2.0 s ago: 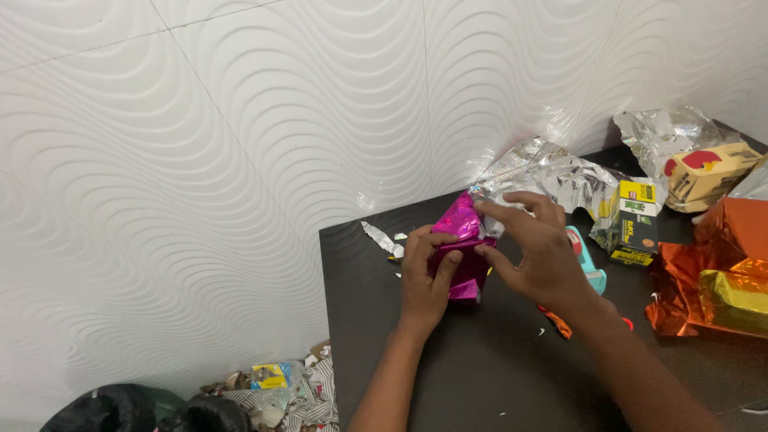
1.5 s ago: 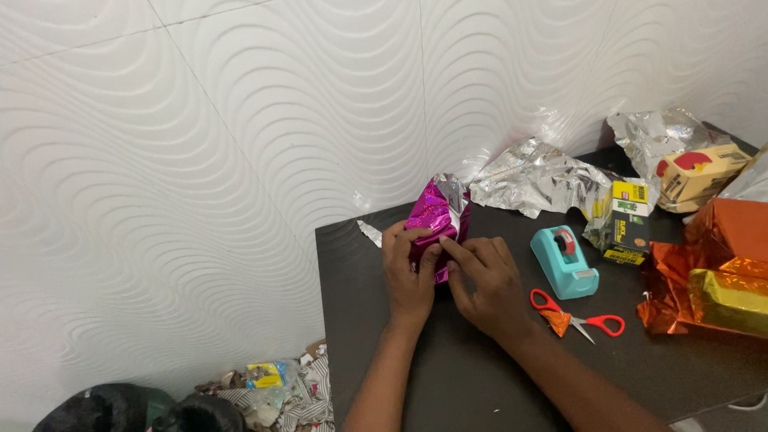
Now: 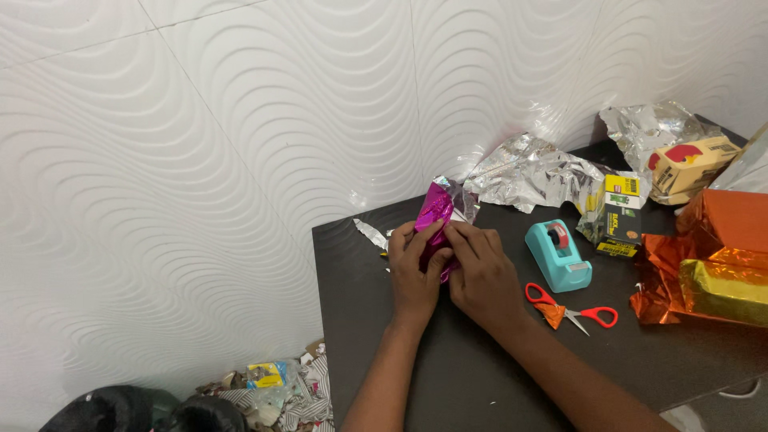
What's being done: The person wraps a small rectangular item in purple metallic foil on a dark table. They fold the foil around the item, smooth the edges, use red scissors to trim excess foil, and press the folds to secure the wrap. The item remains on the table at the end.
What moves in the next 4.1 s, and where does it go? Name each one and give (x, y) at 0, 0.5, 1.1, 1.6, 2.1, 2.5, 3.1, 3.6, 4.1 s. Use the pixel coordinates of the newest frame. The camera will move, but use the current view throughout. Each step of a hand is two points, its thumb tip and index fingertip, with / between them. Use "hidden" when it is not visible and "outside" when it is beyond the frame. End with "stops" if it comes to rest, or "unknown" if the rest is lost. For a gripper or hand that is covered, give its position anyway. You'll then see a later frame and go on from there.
right hand: (458, 264)/(449, 227) (463, 264)/(441, 230) (489, 246)/(461, 216) (505, 254)/(481, 218) (491, 253)/(463, 224) (505, 230)/(512, 210) (459, 263)/(450, 237) (490, 241)/(496, 224) (499, 232)/(512, 199)

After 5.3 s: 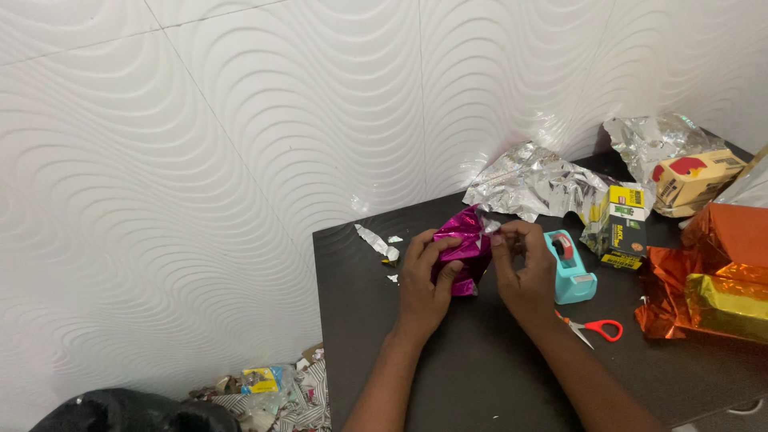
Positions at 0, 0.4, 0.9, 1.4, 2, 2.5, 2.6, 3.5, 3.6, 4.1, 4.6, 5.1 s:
small box wrapped in purple foil: (466, 250) (468, 250) (468, 248) (475, 253) (467, 262) (465, 267) (466, 266) (466, 270) stops
left hand: (462, 259)/(455, 239) (466, 264)/(456, 243) (486, 271)/(460, 247) (478, 266)/(460, 249) (459, 259)/(451, 244) (453, 261)/(457, 249) (452, 262)/(456, 248) (449, 264)/(452, 252) (449, 263)/(454, 252) (454, 262)/(457, 250) (457, 264)/(457, 254) (467, 268)/(461, 251)
right hand: (495, 237)/(505, 230) (494, 237)/(509, 211) (492, 231)/(505, 213) (515, 215)/(516, 197) (481, 265)/(492, 233) (475, 286)/(490, 226) (490, 278)/(493, 218) (512, 197)/(508, 185) (517, 204)/(511, 198) (486, 307)/(479, 282) (477, 303)/(471, 273) (493, 288)/(479, 270)

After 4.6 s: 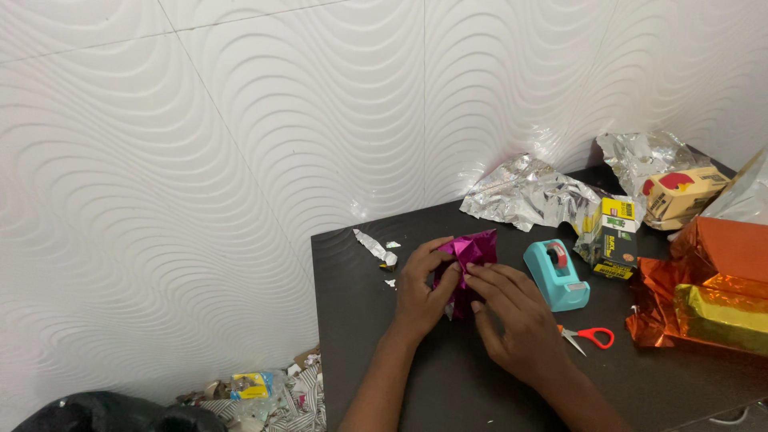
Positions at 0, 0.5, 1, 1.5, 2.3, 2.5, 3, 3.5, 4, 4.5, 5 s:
small box wrapped in purple foil: (466, 271) (468, 275) (473, 279) (474, 276) (476, 279) (477, 280) (478, 281) (479, 281) stops
left hand: (455, 267)/(455, 258) (465, 271)/(459, 254) (446, 285)/(463, 256) (456, 281)/(467, 255) (469, 275)/(466, 254) (470, 274)/(468, 255) (473, 273)/(470, 254) (474, 274)/(471, 256) (471, 269)/(473, 254) stops
right hand: (474, 305)/(469, 275) (489, 291)/(476, 273) (493, 263)/(447, 258) (484, 275)/(448, 230) (489, 263)/(471, 248) (491, 266)/(469, 251) (499, 281)/(480, 269) (493, 277)/(478, 269) (485, 271)/(470, 241) (482, 272)/(465, 237) (485, 265)/(464, 242)

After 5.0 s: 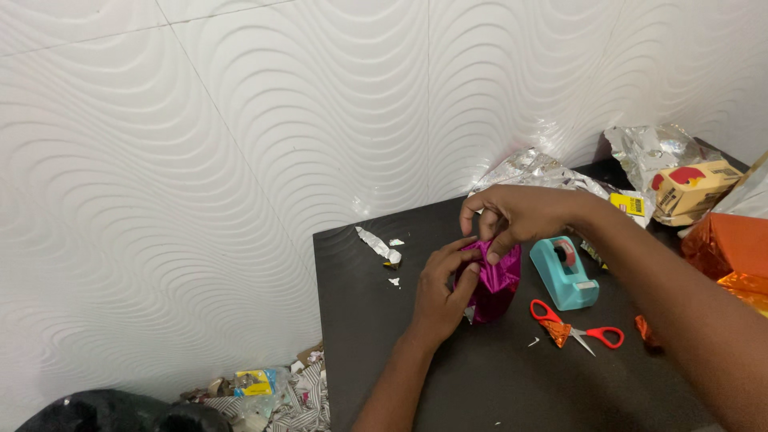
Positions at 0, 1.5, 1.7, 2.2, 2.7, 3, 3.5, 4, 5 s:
left hand: (474, 266)/(477, 254) (496, 277)/(488, 254) (500, 279)/(489, 256) (502, 280)/(465, 231) (487, 255)/(460, 226) (485, 253)/(463, 228) (489, 253)/(461, 229) (482, 257)/(466, 238) (488, 259)/(487, 249)
right hand: (493, 262)/(470, 238) (493, 267)/(491, 237) (496, 263)/(498, 234) (500, 267)/(494, 239) (497, 270)/(486, 233) (495, 271)/(467, 220) (497, 270)/(463, 220) (517, 209)/(518, 178) (488, 299)/(511, 290)

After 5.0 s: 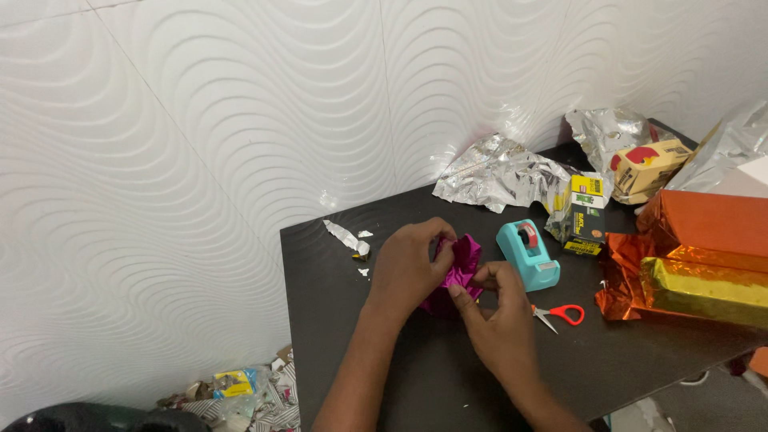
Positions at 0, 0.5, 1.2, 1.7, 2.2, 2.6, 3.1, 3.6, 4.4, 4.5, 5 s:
left hand: (450, 247)/(449, 238) (459, 251)/(447, 234) (461, 249)/(451, 240) (452, 246)/(445, 224) (440, 233)/(437, 247) (433, 263)/(442, 252) (460, 286)/(445, 267) (451, 260)/(444, 265) (449, 256)/(441, 244) (451, 256)/(443, 235) (449, 255)/(439, 222)
right hand: (453, 286)/(474, 276) (496, 275)/(480, 235) (486, 278)/(468, 253) (487, 281)/(468, 253) (474, 282)/(462, 253) (467, 280)/(466, 235) (469, 281)/(462, 255) (467, 286)/(461, 261) (467, 274)/(458, 256) stops

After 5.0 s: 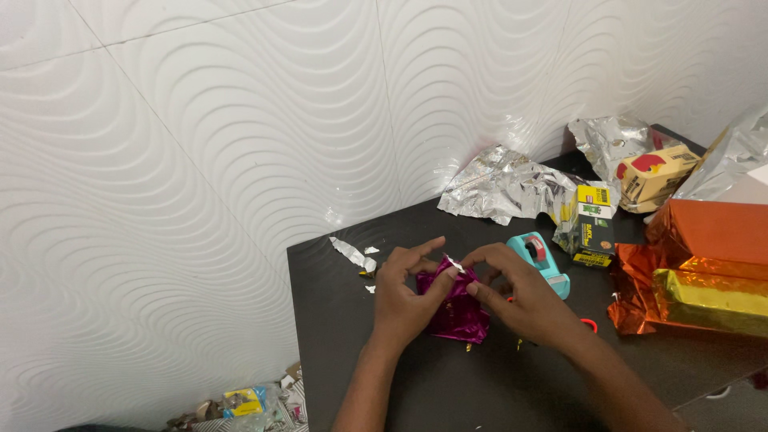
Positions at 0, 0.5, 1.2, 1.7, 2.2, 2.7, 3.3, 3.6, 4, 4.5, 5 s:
small box wrapped in purple foil: (456, 302) (454, 302) (456, 307) (459, 306) (468, 308) (475, 310) (476, 309) stops
left hand: (454, 271)/(443, 238) (448, 266)/(435, 232) (455, 268)/(435, 229) (462, 275)/(446, 241) (479, 294)/(462, 242) (477, 284)/(467, 237) (458, 278)/(451, 245) (457, 277)/(457, 266) (465, 279)/(464, 253) (478, 294)/(476, 276) (476, 295)/(470, 273)
right hand: (470, 290)/(465, 267) (475, 276)/(476, 230) (459, 279)/(454, 272) (461, 283)/(461, 239) (477, 291)/(480, 248) (480, 287)/(476, 237) (492, 296)/(485, 261) (489, 294)/(487, 280) (478, 283)/(475, 273) (478, 280)/(474, 262) (514, 255)/(494, 244)

